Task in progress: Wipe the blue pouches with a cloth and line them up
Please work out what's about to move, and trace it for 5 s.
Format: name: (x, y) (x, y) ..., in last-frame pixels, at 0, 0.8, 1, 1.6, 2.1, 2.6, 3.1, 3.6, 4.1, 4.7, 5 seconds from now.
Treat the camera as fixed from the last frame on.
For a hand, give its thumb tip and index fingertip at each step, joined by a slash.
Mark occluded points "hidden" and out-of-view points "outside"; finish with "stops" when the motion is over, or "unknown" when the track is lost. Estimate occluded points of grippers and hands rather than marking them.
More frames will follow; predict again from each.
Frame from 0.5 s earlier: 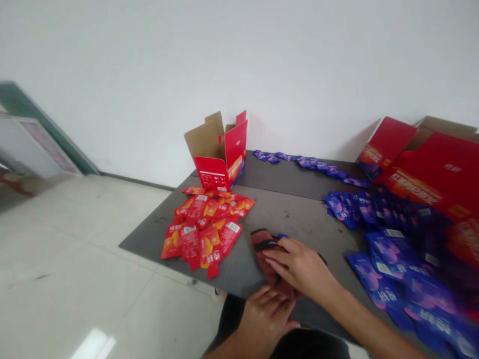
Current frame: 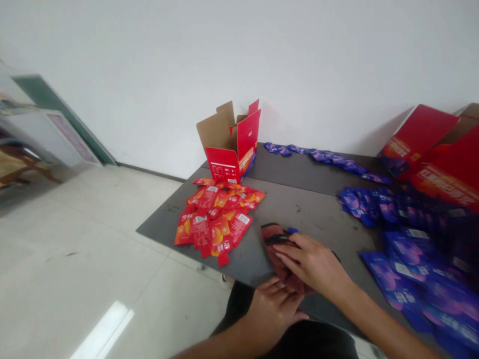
reddish-brown cloth with black trim: (284, 257) (297, 229) (284, 260) (289, 249) (291, 260) (338, 248) (349, 308) (350, 308) (351, 306) (287, 247) (285, 268)
blue pouch: (292, 232) (296, 263) (294, 236) (287, 275) (293, 235) (299, 261) (290, 260) (303, 249) (291, 260) (289, 272) (288, 242)
left hand: (312, 319)/(303, 297) (310, 315)/(306, 294) (308, 313)/(304, 297) (310, 315)/(305, 297) (310, 316)/(303, 298) (298, 262)/(297, 257) (302, 247)/(294, 230) (313, 239)/(310, 236) (301, 320)/(303, 294) (291, 313)/(303, 303) (293, 311)/(303, 304)
right hand: (282, 250)/(276, 244) (287, 229)/(283, 223) (279, 257)/(274, 251) (285, 247)/(279, 241) (285, 256)/(280, 250) (339, 244)/(334, 230) (351, 306)/(348, 289) (352, 306)/(348, 289) (351, 297)/(346, 280) (283, 249)/(278, 241) (282, 264)/(275, 258)

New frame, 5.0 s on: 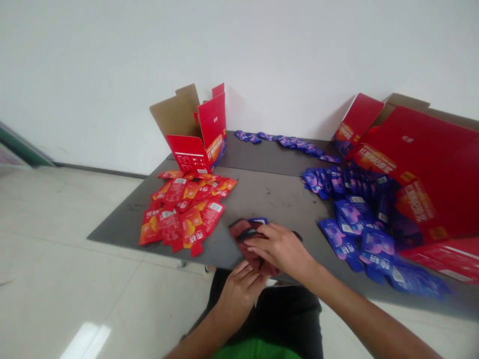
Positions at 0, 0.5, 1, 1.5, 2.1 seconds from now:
reddish-brown cloth with black trim: (256, 245) (255, 248) (257, 251) (257, 252) (256, 232)
blue pouch: (258, 222) (257, 222) (257, 224) (257, 223) (256, 255)
right hand: (253, 242)/(247, 238) (252, 243)/(247, 239) (253, 245)/(247, 241) (253, 245)/(248, 242) (250, 230)/(246, 227)

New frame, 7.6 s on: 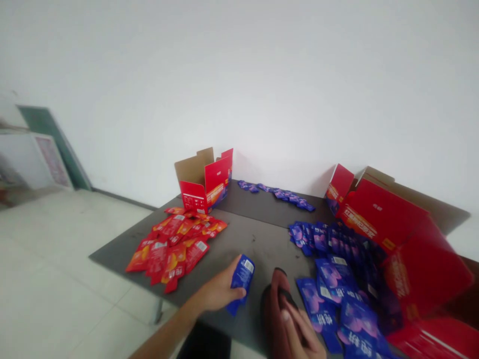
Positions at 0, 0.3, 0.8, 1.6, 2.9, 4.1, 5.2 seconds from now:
reddish-brown cloth with black trim: (280, 314) (278, 319) (266, 307) (224, 287) (239, 267) (251, 256) (278, 308)
blue pouch: (240, 282) (240, 283) (236, 286) (239, 267) (231, 294) (235, 286) (227, 292)
left hand: (243, 294)/(241, 255) (239, 299)/(239, 266) (222, 344)/(232, 323) (214, 335)/(229, 324) (215, 332)/(230, 323) (216, 332)/(231, 321) (232, 272)/(232, 267)
right hand: (283, 314)/(281, 302) (282, 309)/(282, 296) (266, 295)/(267, 285) (226, 287)/(221, 279) (236, 267)/(233, 259) (245, 255)/(243, 251) (281, 305)/(283, 290)

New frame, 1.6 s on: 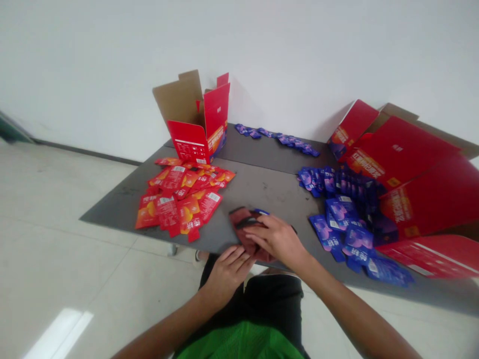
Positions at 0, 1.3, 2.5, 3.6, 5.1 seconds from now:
reddish-brown cloth with black trim: (251, 232) (261, 214) (268, 203) (305, 242) (250, 238)
blue pouch: (260, 213) (256, 236) (258, 229) (256, 236) (254, 212)
left hand: (248, 268)/(257, 257) (249, 265)/(259, 257) (249, 265)/(259, 256) (259, 219)/(256, 215) (252, 265)/(255, 259)
right hand: (253, 232)/(245, 226) (258, 214)/(253, 207) (262, 203)/(259, 199) (309, 240)/(308, 229) (247, 234)/(241, 230)

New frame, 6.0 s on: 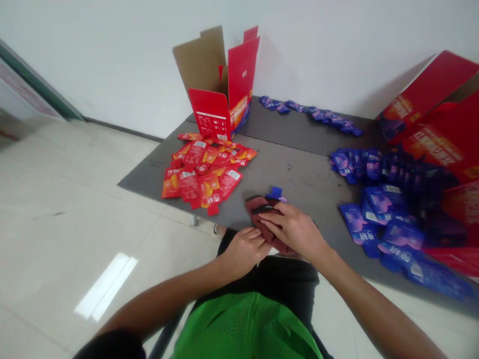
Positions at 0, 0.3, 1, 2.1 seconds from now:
reddish-brown cloth with black trim: (270, 222) (277, 188) (270, 217) (271, 211)
blue pouch: (275, 195) (272, 217) (276, 192) (278, 192)
right hand: (267, 217)/(259, 211) (273, 188)/(269, 182) (266, 212)/(261, 208) (268, 207)/(263, 203)

